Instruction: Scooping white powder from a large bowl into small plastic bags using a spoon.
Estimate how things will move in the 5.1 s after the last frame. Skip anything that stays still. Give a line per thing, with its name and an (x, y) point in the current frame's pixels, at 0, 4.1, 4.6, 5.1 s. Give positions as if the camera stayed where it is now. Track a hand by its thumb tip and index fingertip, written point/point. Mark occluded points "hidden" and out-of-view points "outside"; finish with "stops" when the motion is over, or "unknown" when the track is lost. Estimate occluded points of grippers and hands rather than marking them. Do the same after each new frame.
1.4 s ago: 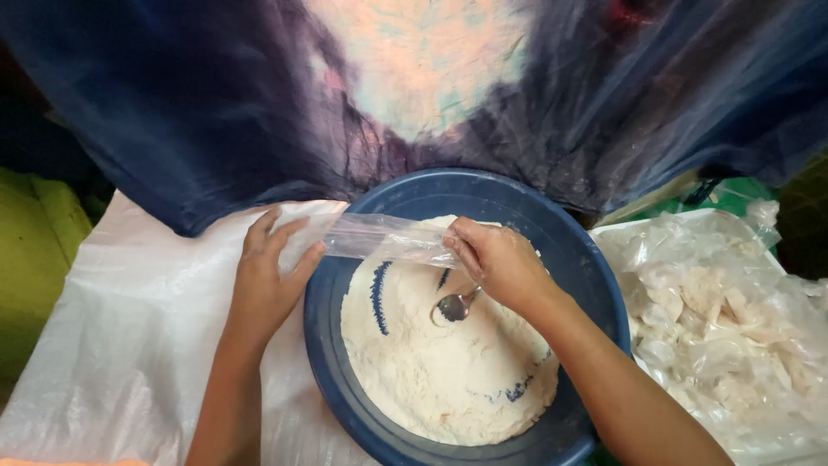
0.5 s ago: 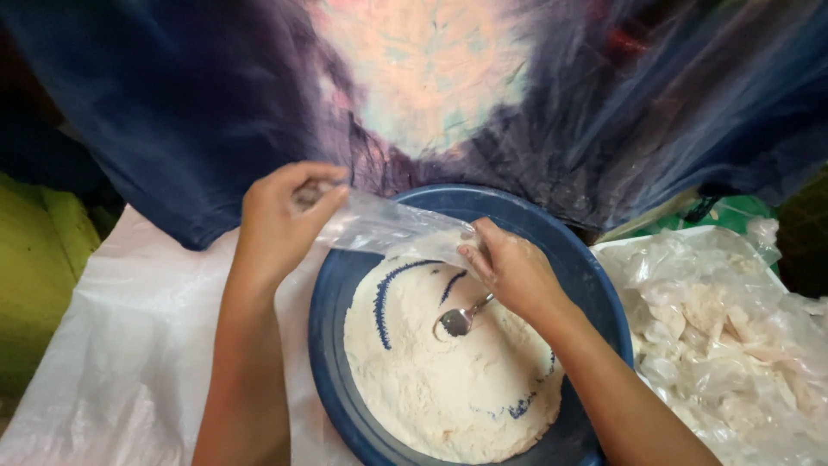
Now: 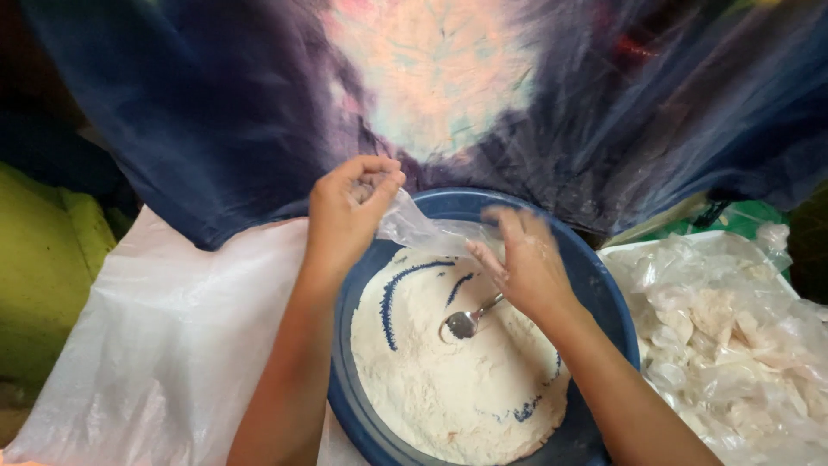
small clear plastic bag: (417, 227) (443, 282) (432, 282) (436, 281)
right hand: (474, 244)/(484, 215) (446, 286)/(447, 284) (434, 283)/(439, 279) (436, 279)/(443, 278)

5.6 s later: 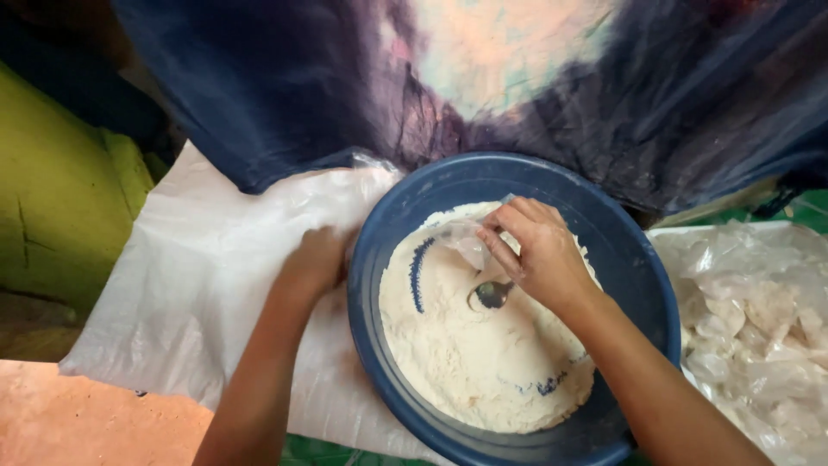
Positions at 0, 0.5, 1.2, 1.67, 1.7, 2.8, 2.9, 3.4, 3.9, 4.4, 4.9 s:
metal spoon: (505, 289) (505, 289) (524, 283) (596, 272) (597, 272) (596, 227) (585, 224) (605, 218) (541, 230) (585, 213) (548, 203)
small clear plastic bag: (470, 241) (485, 230) (482, 218) (418, 181) (416, 179) (527, 208) (529, 212) (501, 192) (499, 188) (501, 194) (505, 198)
left hand: (359, 261)/(353, 222) (475, 214)/(469, 182) (481, 190)/(486, 195) (383, 128)/(411, 109) (384, 129)/(412, 106) (521, 187)/(538, 192) (523, 189)/(541, 191) (488, 167)/(504, 162) (490, 165)/(501, 157) (490, 175)/(505, 167) (499, 174)/(516, 162)
right hand: (484, 237)/(489, 236) (500, 217)/(502, 216) (545, 273)/(529, 253) (634, 278)/(628, 283) (634, 279)/(625, 285) (632, 249)/(620, 222) (618, 244)/(600, 217) (650, 239)/(633, 222) (561, 239)/(550, 231) (638, 233)/(619, 214) (599, 224)/(571, 187)

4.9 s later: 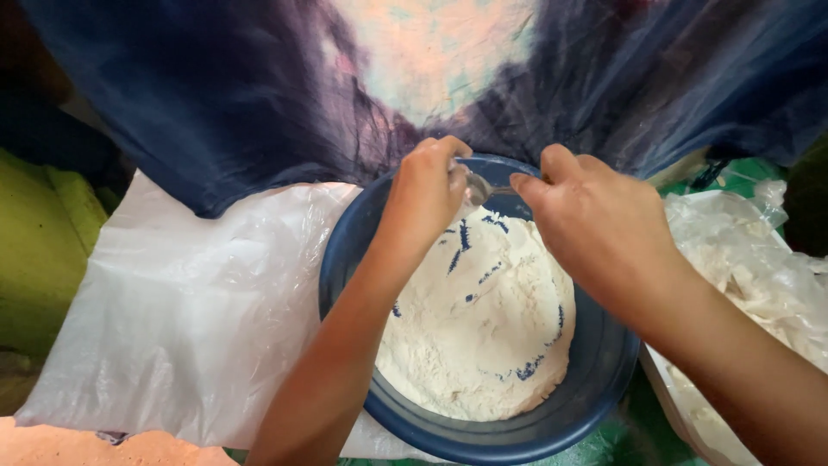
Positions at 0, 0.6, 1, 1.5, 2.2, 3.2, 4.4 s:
metal spoon: (499, 190) (536, 260) (517, 290) stops
small clear plastic bag: (463, 192) (437, 180) (482, 167) (492, 172) (470, 204) (487, 194) (485, 196)
left hand: (454, 169)/(469, 156) (434, 123)/(448, 110) (472, 94)/(488, 75) (503, 213)/(505, 202) (449, 198)/(457, 189) (481, 180)/(487, 169) (491, 182)/(494, 184)
right hand: (549, 206)/(520, 174) (563, 260)/(554, 256) (518, 244)/(512, 171) (512, 140)/(533, 113) (495, 231)/(489, 238) (475, 206)/(493, 196) (491, 190)/(493, 180)

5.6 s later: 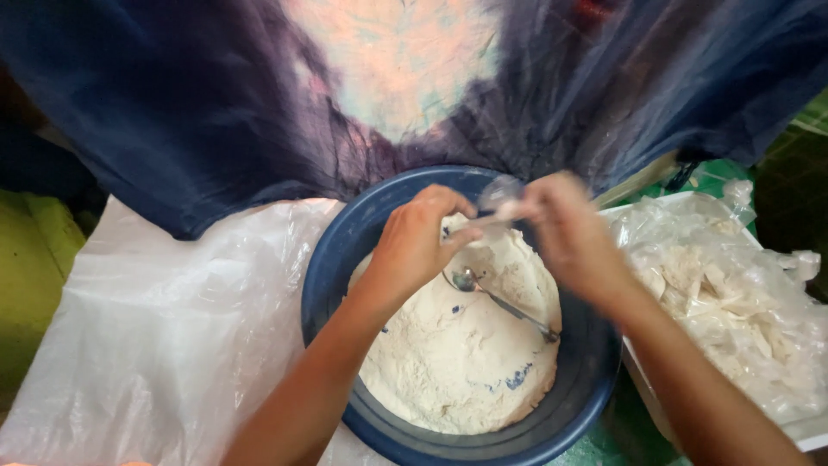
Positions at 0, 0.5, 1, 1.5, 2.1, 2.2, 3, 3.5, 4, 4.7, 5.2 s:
metal spoon: (499, 302) (499, 302) (499, 302) (499, 302) (499, 302) (499, 302) (499, 302) (499, 302) (499, 302) (494, 302) (513, 249)
small clear plastic bag: hidden hidden hidden hidden (249, 201) (230, 182) (308, 152) (379, 212) (372, 214) (358, 205) (353, 204)
left hand: (474, 236)/(473, 210) (468, 228)/(466, 209) (460, 210)/(458, 192) (271, 263)/(260, 258) (247, 207)/(235, 208) (233, 189)/(214, 184) (269, 115)/(272, 118) (441, 258)/(424, 219) (395, 242)/(411, 243) (398, 244)/(407, 239) (387, 242)/(400, 232)

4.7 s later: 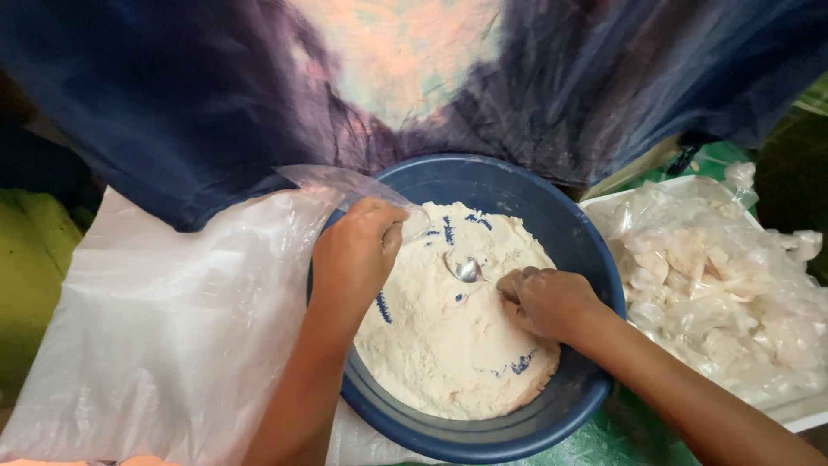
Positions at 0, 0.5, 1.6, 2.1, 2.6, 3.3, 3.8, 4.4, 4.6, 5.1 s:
metal spoon: (494, 285) (514, 231) (411, 263) (471, 256) (484, 206) (531, 173) (482, 246) (510, 191) (486, 193) (545, 166)
small clear plastic bag: (356, 190) (351, 190) (354, 188) (355, 190) (363, 222) (419, 181) (416, 186) (347, 205) (346, 207) (422, 167)
left hand: (397, 229)/(406, 224) (386, 227)/(399, 217) (386, 225)/(399, 210) (391, 229)/(404, 209) (434, 232)/(437, 220) (413, 191)/(417, 153) (411, 203)/(412, 167) (428, 212)/(434, 175) (435, 209)/(437, 175) (423, 178)/(418, 138)
right hand: (519, 309)/(526, 294) (551, 241)/(543, 228) (432, 267)/(416, 265) (513, 249)/(488, 243) (506, 207)/(494, 200) (595, 189)/(571, 182) (513, 252)/(495, 243) (561, 199)/(541, 181) (530, 216)/(510, 187) (607, 203)/(582, 159)

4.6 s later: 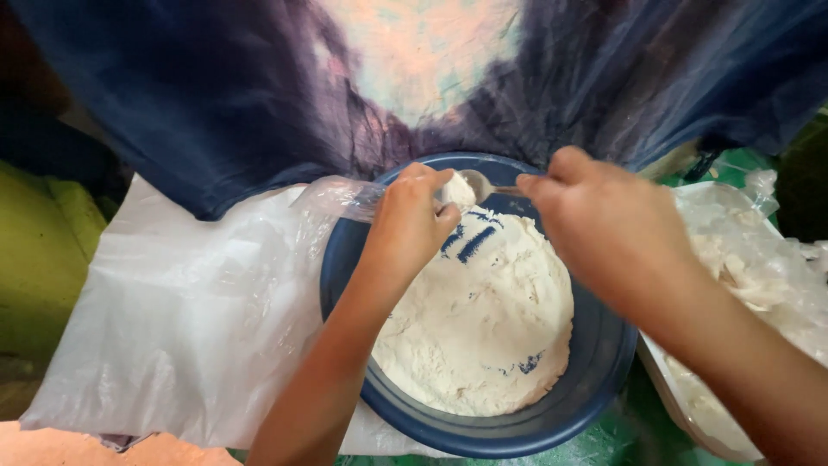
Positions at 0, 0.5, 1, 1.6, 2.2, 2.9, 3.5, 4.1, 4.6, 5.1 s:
metal spoon: (502, 190) (563, 163) (513, 281) (503, 294) stops
small clear plastic bag: (362, 201) (439, 163) (425, 143) (466, 173) (454, 223) (464, 201) (454, 222) (462, 206) (465, 194) (450, 183)
left hand: (450, 206)/(453, 172) (439, 173)/(436, 134) (424, 99)/(418, 49) (437, 109)/(393, 45) (474, 244)/(445, 235) (443, 185)/(452, 184) (449, 210)/(452, 199) (459, 193)/(467, 190) (473, 213)/(469, 210) (460, 200)/(456, 197)
right hand: (545, 215)/(526, 185) (624, 203)/(600, 157) (544, 290)/(538, 277) (459, 139)/(470, 52) (476, 199)/(474, 200) (445, 234)/(452, 261) (460, 210)/(463, 201) (457, 214)/(466, 214) (479, 194)/(484, 188) (466, 198)/(468, 190)

